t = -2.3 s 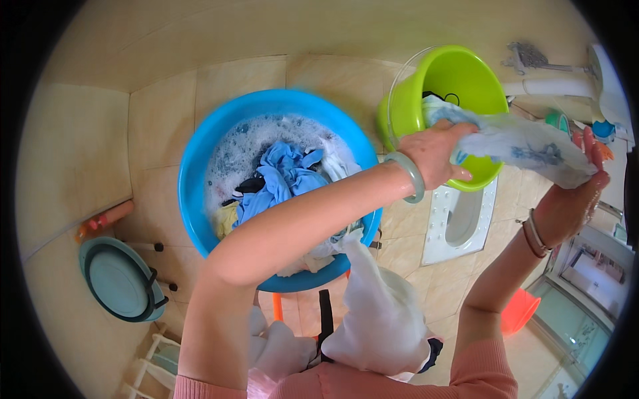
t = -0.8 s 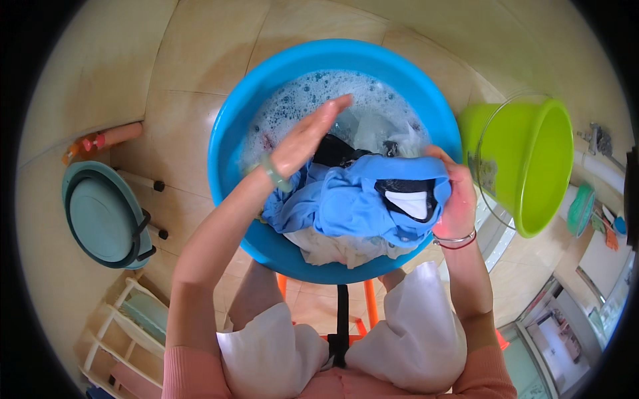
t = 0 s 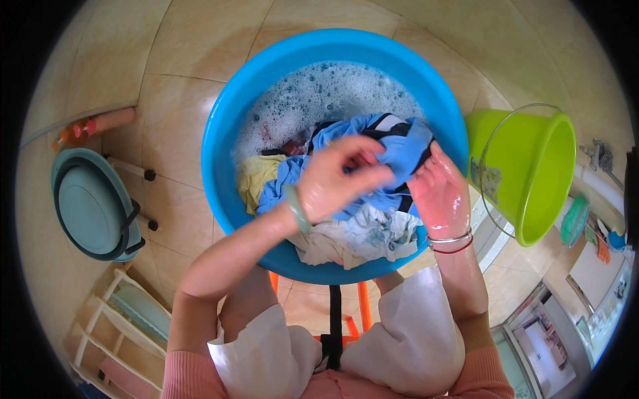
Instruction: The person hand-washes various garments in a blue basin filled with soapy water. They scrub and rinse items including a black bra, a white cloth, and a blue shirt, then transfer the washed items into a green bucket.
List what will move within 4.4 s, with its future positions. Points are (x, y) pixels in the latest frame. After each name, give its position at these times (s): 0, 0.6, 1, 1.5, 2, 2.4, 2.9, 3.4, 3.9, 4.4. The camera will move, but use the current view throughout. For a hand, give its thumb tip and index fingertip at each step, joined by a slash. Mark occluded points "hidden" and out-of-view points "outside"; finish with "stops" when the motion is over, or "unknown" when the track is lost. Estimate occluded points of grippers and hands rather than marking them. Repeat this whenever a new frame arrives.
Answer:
blue shirt with black and white trim: (364, 155) (342, 158) (346, 174) (372, 173) (345, 154) (342, 154) (325, 165) (330, 155) (322, 168) (333, 166)
left hand: (379, 160)/(373, 144) (384, 180)/(378, 176) (409, 239)/(412, 230) (358, 120)/(351, 98) (370, 194)/(361, 166) (381, 195)/(370, 176) (291, 131)/(311, 119) (319, 95)/(319, 93) (307, 111)/(304, 104) (349, 125)/(360, 131)
right hand: (438, 143)/(423, 136) (456, 142)/(447, 136) (413, 137)/(399, 129) (463, 140)/(425, 127) (455, 110)/(433, 97) (448, 118)/(437, 109) (379, 98)/(380, 91) (373, 110)/(385, 109) (355, 95)/(353, 93) (351, 110)/(357, 120)

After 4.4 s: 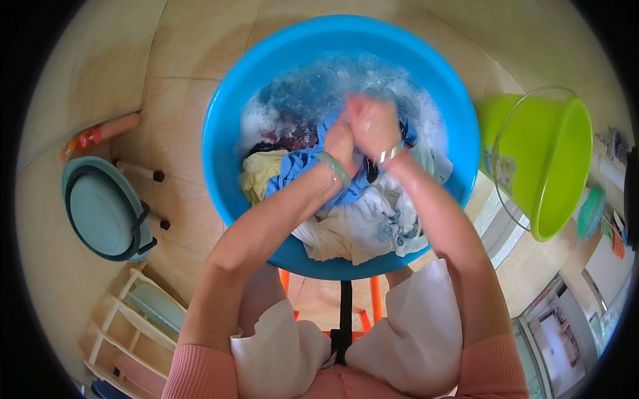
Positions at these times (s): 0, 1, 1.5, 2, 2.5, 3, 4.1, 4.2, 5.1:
blue shirt with black and white trim: (334, 160) (334, 156) (336, 161) (335, 128) (339, 130) (324, 159) (330, 168) stops
left hand: (349, 116)/(362, 122) (334, 117)/(352, 124) (329, 114)/(346, 117) (315, 115)/(333, 119) (307, 119)/(328, 111) (334, 102)/(330, 110) (315, 110)/(331, 109) (310, 105)/(324, 108) (308, 112)/(318, 116)
right hand: (348, 101)/(356, 111) (346, 91)/(348, 98) (334, 104)/(339, 108) (301, 135)/(311, 140) (290, 143)/(300, 145) (348, 90)/(342, 98) (317, 81)/(324, 95) (297, 114)/(305, 119) (310, 109)/(318, 117)

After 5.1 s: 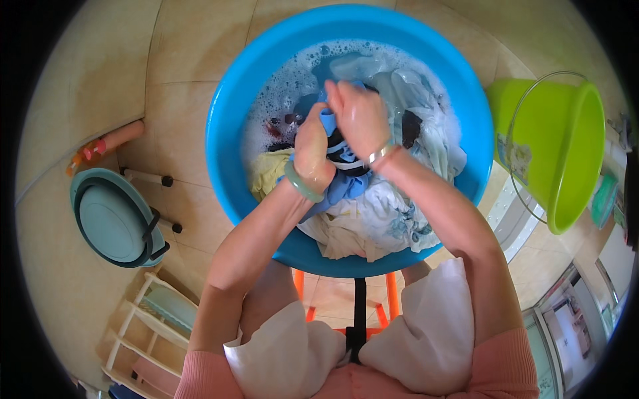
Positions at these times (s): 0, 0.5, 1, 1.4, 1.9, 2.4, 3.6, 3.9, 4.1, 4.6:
blue shirt with black and white trim: (341, 165) (332, 183) (327, 125) (326, 148) (326, 148) (335, 123) (336, 147) (340, 172) (346, 159) (333, 147)
left hand: (319, 105)/(329, 108) (312, 107)/(325, 102) (302, 100)/(312, 102) (275, 85)/(296, 82) (266, 77)/(303, 80) (307, 75)/(322, 93) (300, 83)/(319, 88) (317, 97)/(334, 94) (325, 103)/(332, 105) (290, 81)/(313, 83)
right hand: (322, 102)/(330, 110) (296, 117)/(315, 120) (285, 150)/(294, 152) (367, 78)/(364, 76) (378, 107)/(372, 90) (294, 140)/(303, 138) (361, 87)/(356, 75) (315, 108)/(326, 103) (328, 91)/(334, 88) (366, 85)/(371, 77)

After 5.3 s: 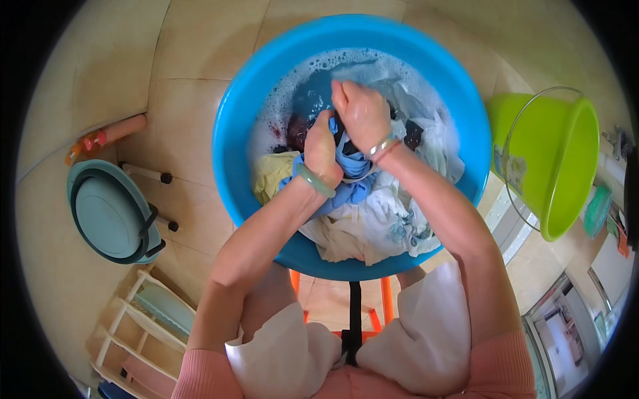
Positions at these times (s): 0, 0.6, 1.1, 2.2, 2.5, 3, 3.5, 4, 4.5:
blue shirt with black and white trim: (347, 170) (333, 149) (325, 169) (337, 160) (328, 151) (332, 189) (335, 158) (343, 136) (334, 151)
left hand: (326, 112)/(340, 111) (310, 100)/(299, 85) (312, 90)/(325, 87) (315, 96)/(315, 91) (316, 84)/(334, 86) (320, 109)/(328, 102) (305, 93)/(308, 88) (321, 84)/(334, 87) (295, 89)/(315, 87)
right hand: (335, 87)/(342, 96) (347, 105)/(349, 76) (320, 126)/(319, 106) (357, 96)/(359, 82) (302, 159)/(310, 154) (301, 114)/(311, 117) (352, 93)/(358, 90) (277, 165)/(296, 165) (356, 78)/(363, 82)

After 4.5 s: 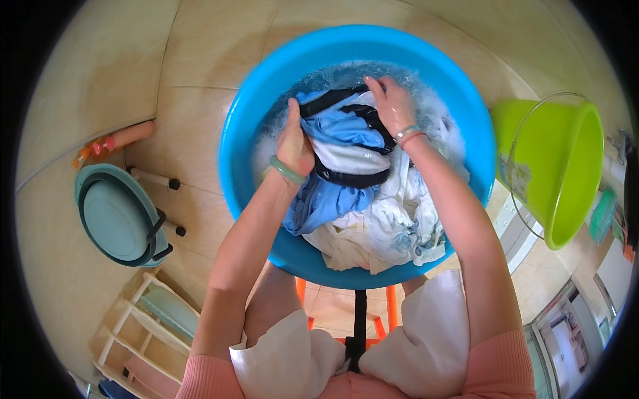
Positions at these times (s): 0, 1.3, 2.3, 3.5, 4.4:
blue shirt with black and white trim: (341, 160) (353, 157) (361, 170) (365, 183) (369, 174)
left hand: (303, 97)/(323, 96) (325, 140)/(315, 104) (313, 255)/(324, 242) (333, 210)/(330, 202) (348, 186)/(343, 177)
right hand: (364, 87)/(371, 91) (429, 116)/(428, 102) (430, 226)/(436, 226) (415, 168)/(425, 164) (424, 143)/(428, 138)

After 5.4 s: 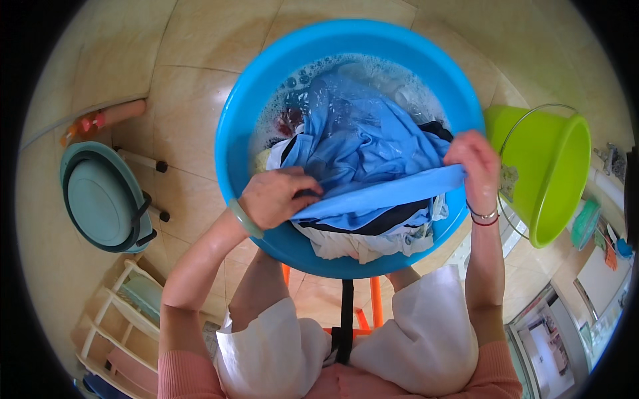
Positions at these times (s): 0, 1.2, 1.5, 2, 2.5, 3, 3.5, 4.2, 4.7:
blue shirt with black and white trim: (364, 160) (375, 163) (366, 170) (362, 171) (365, 175) (361, 167) (346, 149) (352, 167) (351, 168)
left hand: (314, 200)/(317, 186) (322, 108)/(331, 115) (329, 114)/(343, 113) (324, 113)/(337, 111) (322, 116)/(333, 119) (325, 107)/(325, 110) (278, 101)/(283, 81) (319, 99)/(335, 109) (323, 117)/(332, 121)
right hand: (455, 153)/(451, 146) (321, 124)/(325, 122) (341, 97)/(345, 102) (334, 105)/(339, 103) (323, 110)/(329, 117) (367, 91)/(364, 98) (377, 127)/(387, 102) (328, 97)/(334, 102) (339, 97)/(345, 107)

